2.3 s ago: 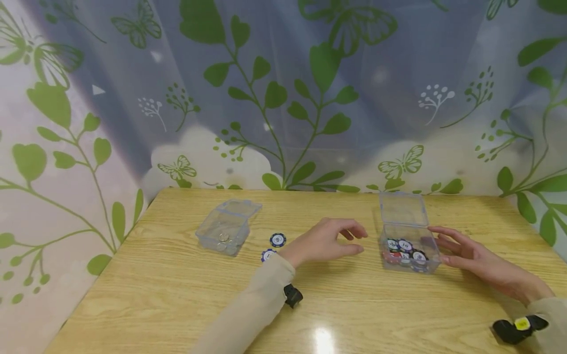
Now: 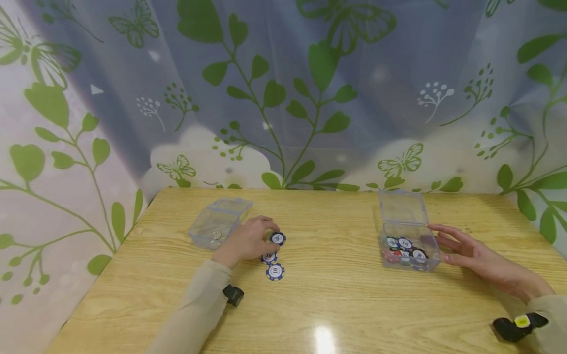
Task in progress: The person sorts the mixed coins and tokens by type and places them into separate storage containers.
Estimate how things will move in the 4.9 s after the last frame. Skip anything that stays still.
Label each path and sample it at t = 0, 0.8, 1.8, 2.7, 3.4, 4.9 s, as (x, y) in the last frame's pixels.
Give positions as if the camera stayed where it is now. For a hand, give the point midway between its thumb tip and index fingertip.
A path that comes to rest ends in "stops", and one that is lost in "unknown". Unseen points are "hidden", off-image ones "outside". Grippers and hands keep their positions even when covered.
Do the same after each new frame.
dark blue and white poker chip: (278, 239) (280, 238) (288, 238) (308, 230) (341, 228) (375, 232)
left hand: (280, 237) (283, 237) (291, 237) (311, 228) (340, 228) (373, 231)

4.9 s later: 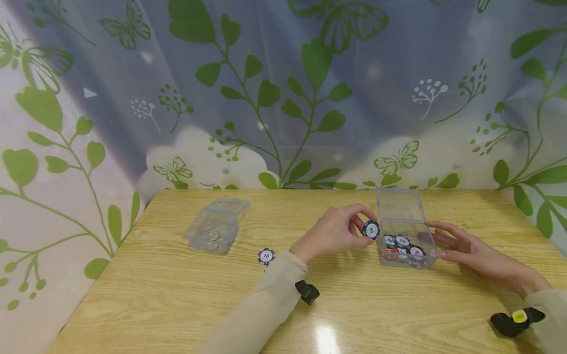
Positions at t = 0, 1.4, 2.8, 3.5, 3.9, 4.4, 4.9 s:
dark blue and white poker chip: (371, 230) (399, 232) (396, 256) stops
left hand: (369, 229) (395, 232) (396, 237) (385, 238) (366, 240) (339, 241) (319, 242)

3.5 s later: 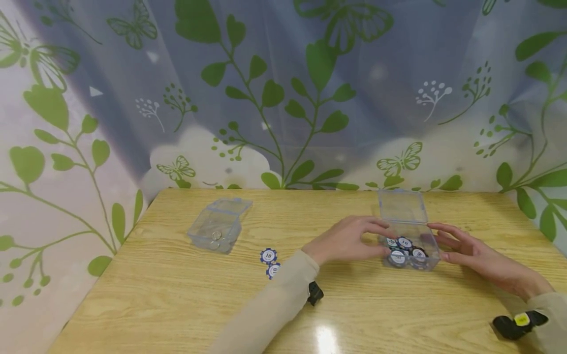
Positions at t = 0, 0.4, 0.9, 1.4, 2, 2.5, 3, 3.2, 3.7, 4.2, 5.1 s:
blue and white poker chip marked 10: (274, 269) (274, 269) (274, 269) (274, 269) (274, 269) (274, 269) (275, 271) (275, 271) (278, 264) (279, 260) (278, 257)
left hand: (387, 239) (368, 240) (342, 242) (321, 242) (293, 247) (279, 262) (277, 267) (275, 267) (278, 261) (281, 257) (279, 256)

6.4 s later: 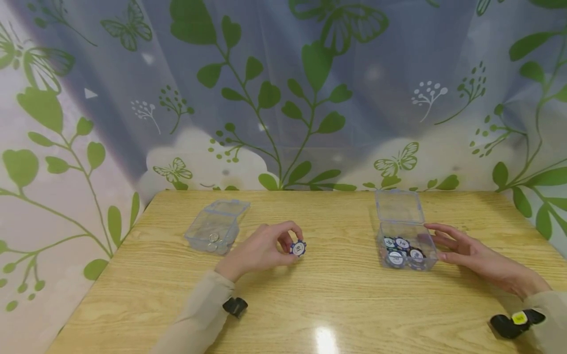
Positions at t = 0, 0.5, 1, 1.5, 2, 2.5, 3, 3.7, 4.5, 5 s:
blue and white poker chip marked 10: (298, 249) (308, 248) (338, 251) (355, 250) (373, 245) (385, 238) (394, 235) (408, 232) (390, 256) (390, 256)
left hand: (299, 247) (308, 246) (337, 248) (352, 248) (370, 243) (382, 236) (390, 233) (403, 230) (401, 231) (397, 229)

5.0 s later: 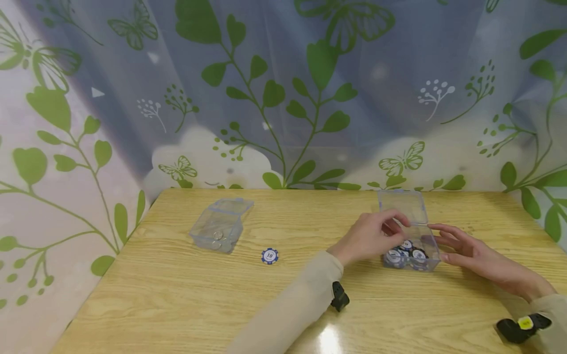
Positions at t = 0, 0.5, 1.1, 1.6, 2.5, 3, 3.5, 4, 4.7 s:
left hand: (402, 229) (388, 230) (354, 236) (331, 238) (300, 241) (286, 245) (274, 252) (273, 253) (279, 251)

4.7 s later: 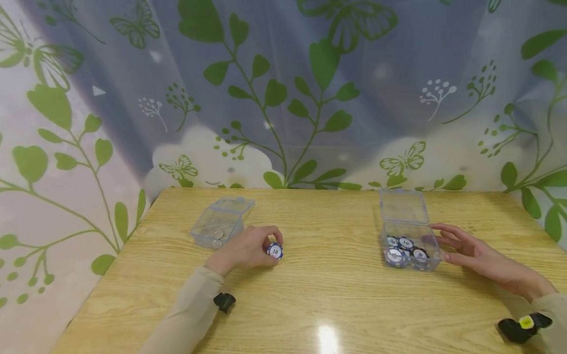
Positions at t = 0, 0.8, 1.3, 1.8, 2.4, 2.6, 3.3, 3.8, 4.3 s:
blue and white poker chip marked 10: (276, 251) (287, 247) (309, 244) (324, 244) (332, 243) (337, 241) (360, 239) (369, 239) (385, 234)
left hand: (280, 251) (291, 246) (311, 243) (327, 244) (334, 243) (339, 242) (360, 240) (370, 237) (384, 233)

